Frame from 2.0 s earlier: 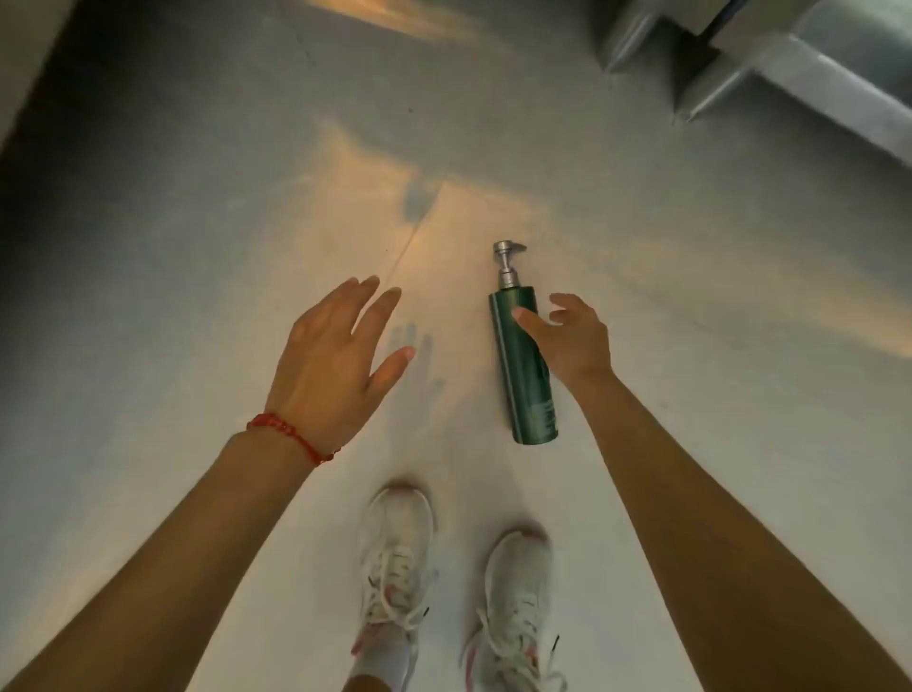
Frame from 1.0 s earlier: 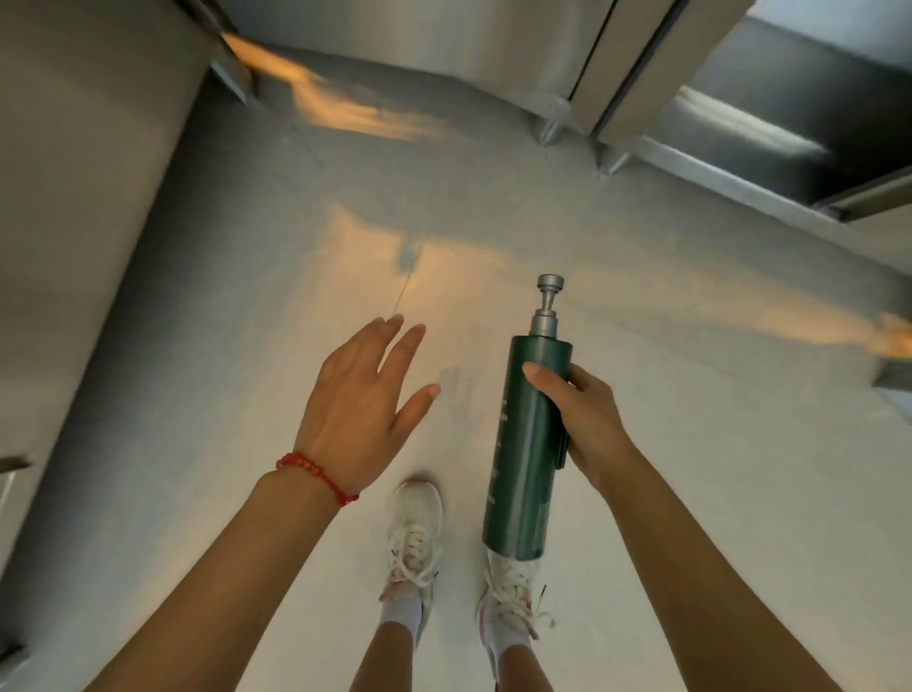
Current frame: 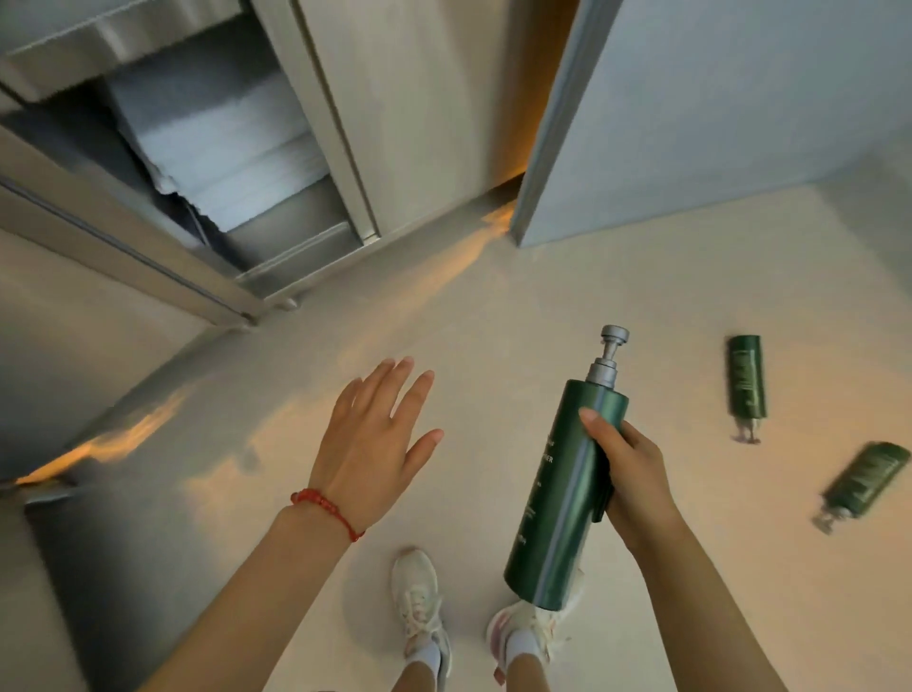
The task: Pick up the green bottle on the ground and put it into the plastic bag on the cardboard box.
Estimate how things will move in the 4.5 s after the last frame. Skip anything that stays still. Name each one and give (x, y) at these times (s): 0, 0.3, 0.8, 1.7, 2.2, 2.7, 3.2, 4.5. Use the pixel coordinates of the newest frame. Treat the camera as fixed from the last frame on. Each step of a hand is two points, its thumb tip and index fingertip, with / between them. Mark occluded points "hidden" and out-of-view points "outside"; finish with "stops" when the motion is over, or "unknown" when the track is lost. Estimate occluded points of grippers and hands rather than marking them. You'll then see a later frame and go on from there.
green pump bottle: (569, 482) (757, 532) outside outside outside (759, 457) (737, 454) outside
green pump bottle: (745, 382) (745, 382) (745, 382) (745, 382) (745, 382) (746, 394) (737, 392) outside
left hand: (436, 428)/(423, 380) (627, 436)/(621, 378) (880, 415)/(890, 362) outside outside (753, 387)/(764, 387) (750, 410)/(754, 403) outside
right hand: (580, 418)/(570, 414) (817, 470)/(770, 465) outside outside outside (783, 468)/(774, 472) (760, 463)/(749, 466) outside

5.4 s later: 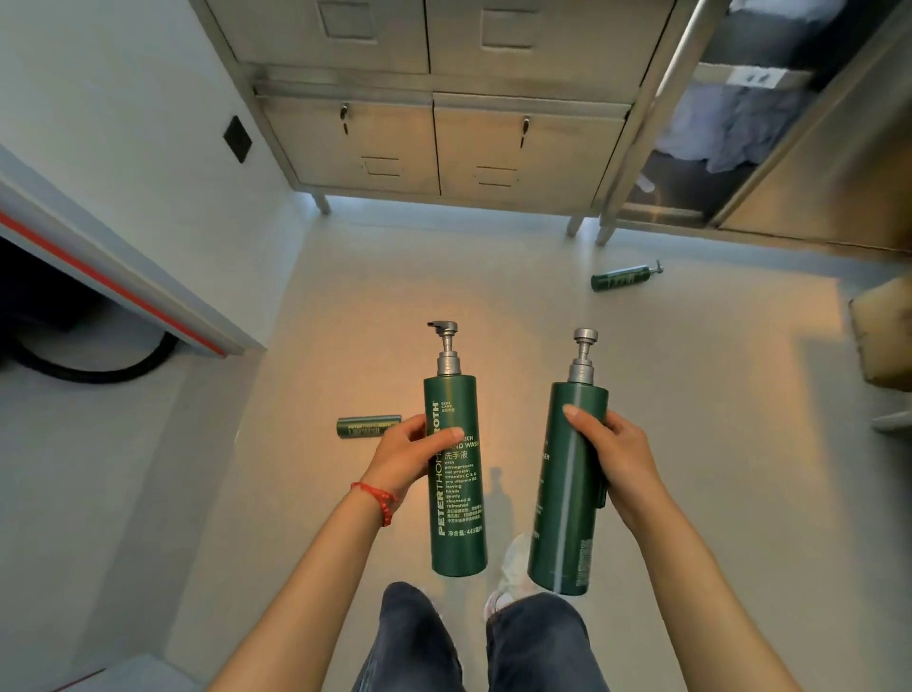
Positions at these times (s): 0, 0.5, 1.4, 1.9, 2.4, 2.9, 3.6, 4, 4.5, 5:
green pump bottle: (569, 475) (705, 399) (895, 249) outside outside outside outside outside outside outside
green pump bottle: (455, 464) (622, 356) (846, 164) outside outside outside outside outside outside outside
left hand: (461, 432)/(457, 420) (645, 320)/(642, 310) (901, 121)/(899, 115) outside outside outside outside outside outside outside
right hand: (562, 408)/(562, 410) (757, 310)/(750, 319) outside outside outside outside outside outside outside outside

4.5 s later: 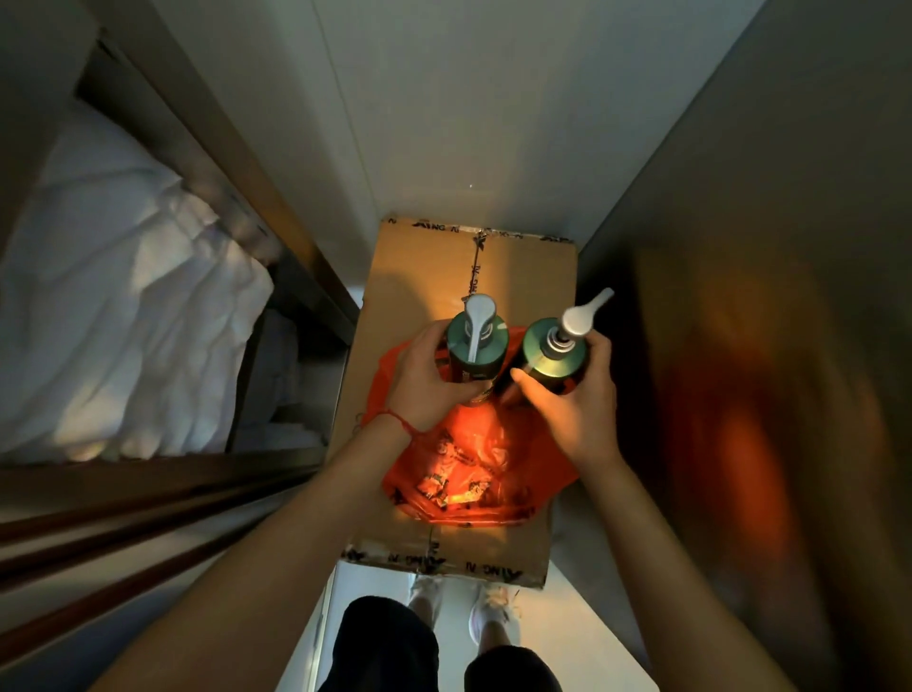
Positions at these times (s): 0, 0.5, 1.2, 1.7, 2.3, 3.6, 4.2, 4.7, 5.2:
green pump bottle: (547, 360) (538, 372) (531, 372) (530, 371) (519, 373) (519, 373) (519, 373) hidden hidden
left hand: (487, 385)/(469, 331) (478, 398)/(470, 343) (485, 394)/(462, 330) (479, 403)/(453, 337) (437, 489)/(416, 426) outside outside outside outside
right hand: (511, 378)/(561, 330) (500, 394)/(547, 344) (499, 397)/(540, 341) (507, 406)/(550, 346) (543, 507)/(584, 443) outside outside outside outside

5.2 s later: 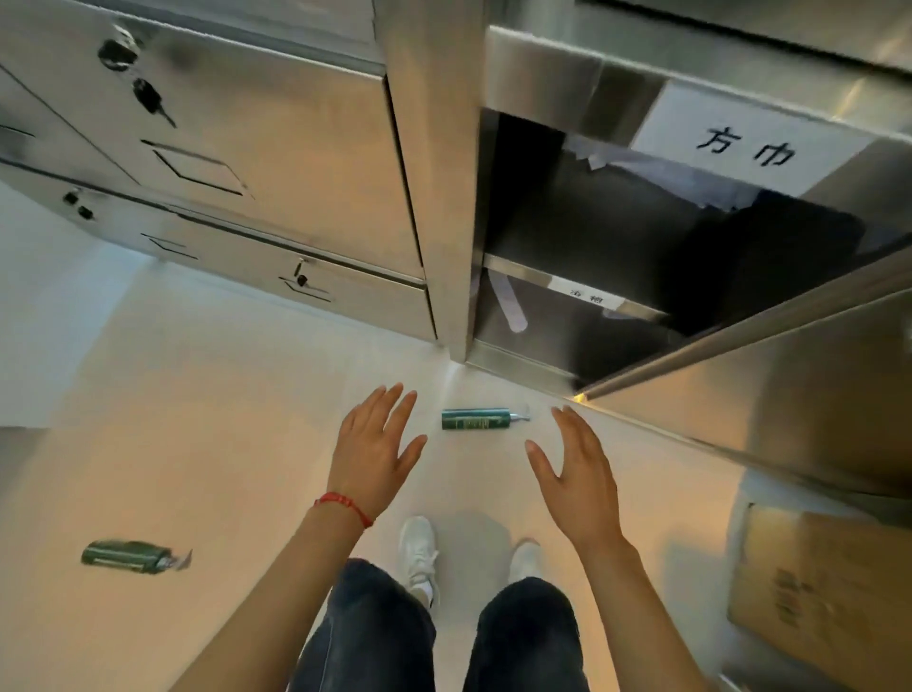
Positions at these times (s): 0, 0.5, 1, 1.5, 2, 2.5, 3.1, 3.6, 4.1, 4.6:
green pump bottle: (480, 418) (480, 418) (480, 418) (471, 423) (427, 472) (372, 480) outside outside outside outside
left hand: (422, 436)/(410, 393) (427, 437)/(417, 412) (427, 443)/(420, 428) (413, 447)/(404, 434) (387, 458)/(376, 440) (298, 513)/(277, 492) outside outside outside outside
right hand: (527, 441)/(550, 405) (495, 428)/(508, 417) (483, 415)/(486, 428) (479, 414)/(485, 422) (437, 454)/(437, 450) (376, 448)/(376, 431) outside outside outside outside

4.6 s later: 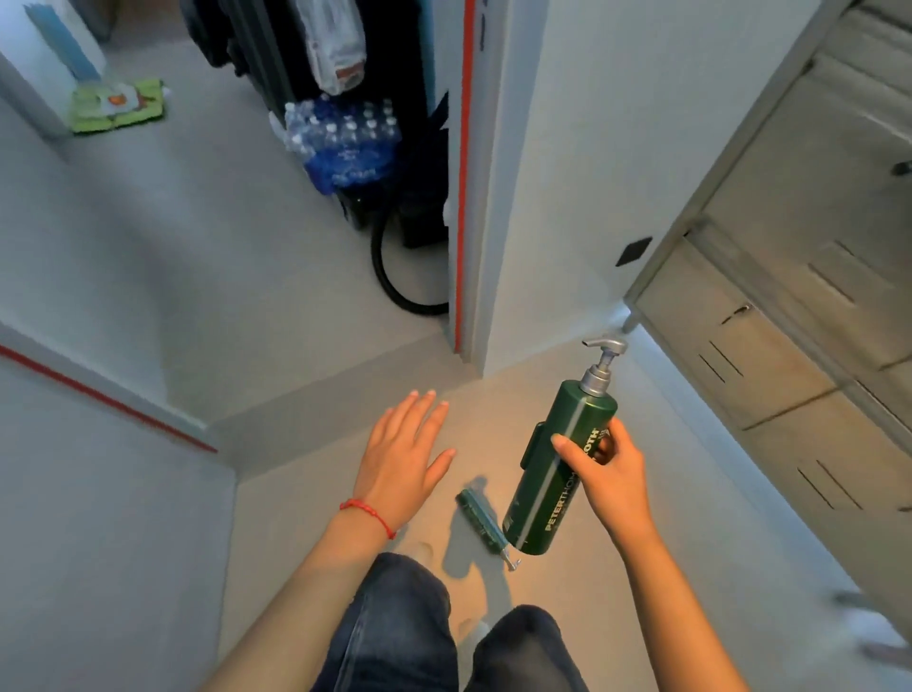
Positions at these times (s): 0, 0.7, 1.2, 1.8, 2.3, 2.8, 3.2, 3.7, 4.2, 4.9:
green pump bottle: (561, 458) (644, 641) (568, 652) (499, 607) (497, 603) (501, 600) (536, 615) (603, 665) outside outside
green pump bottle: (483, 524) (483, 524) (483, 524) (483, 524) (479, 525) (492, 538) (528, 558) (567, 569) (622, 581) outside
left hand: (448, 454)/(438, 414) (570, 519)/(587, 488) (542, 532)/(554, 517) (505, 540)/(512, 530) (487, 548)/(494, 538) (513, 544)/(515, 545) (557, 560)/(561, 563) (620, 572)/(618, 572) (704, 596)/(696, 593) outside
right hand: (552, 438)/(572, 411) (648, 621)/(683, 629) (573, 638)/(595, 651) (505, 599)/(516, 611) (501, 595)/(511, 605) (511, 594)/(520, 602) (550, 608)/(563, 614) (634, 662)/(652, 668) outside outside

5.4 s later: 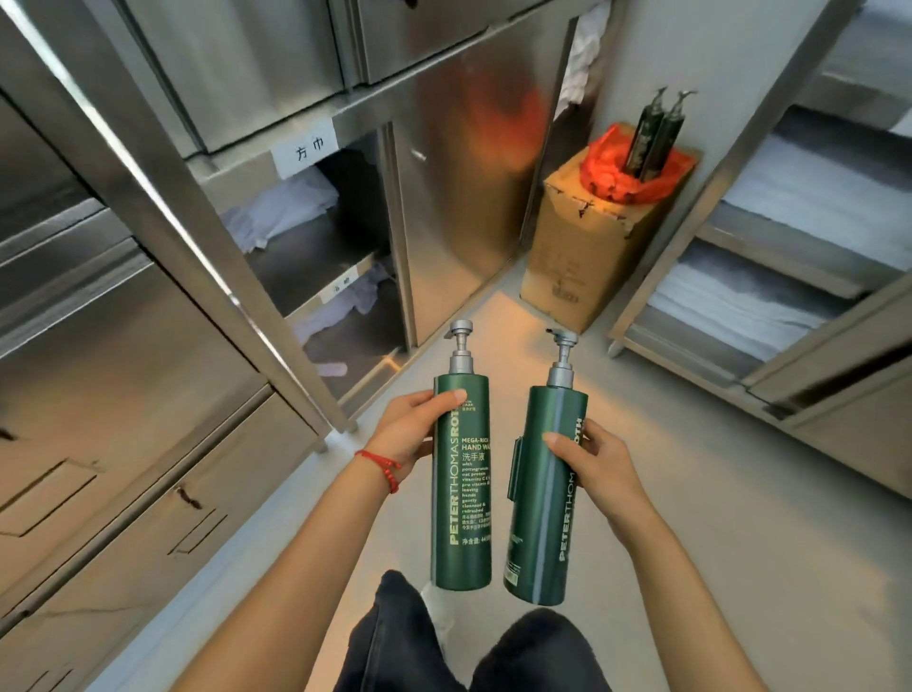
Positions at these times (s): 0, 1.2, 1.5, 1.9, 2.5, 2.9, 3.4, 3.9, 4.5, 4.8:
green pump bottle: (546, 482) (641, 162) (645, 129) (666, 113) (673, 103) (661, 117) (656, 139) (652, 141) stops
green pump bottle: (462, 469) (594, 140) (600, 107) (626, 88) (641, 72) (631, 100) (633, 119) stops
left hand: (463, 394)/(464, 405) (601, 126)/(600, 126) (612, 97)/(610, 99) (633, 86)/(633, 83) (644, 88)/(645, 70) (632, 114)/(630, 102) (630, 135)/(631, 121) stops
right hand: (540, 434)/(545, 419) (643, 139)/(648, 134) (647, 112)/(655, 107) (665, 104)/(677, 95) (663, 101)/(688, 95) (646, 122)/(674, 110) (638, 141)/(663, 138) (635, 142)/(657, 139) (632, 140)/(657, 124) (634, 139)/(658, 131)

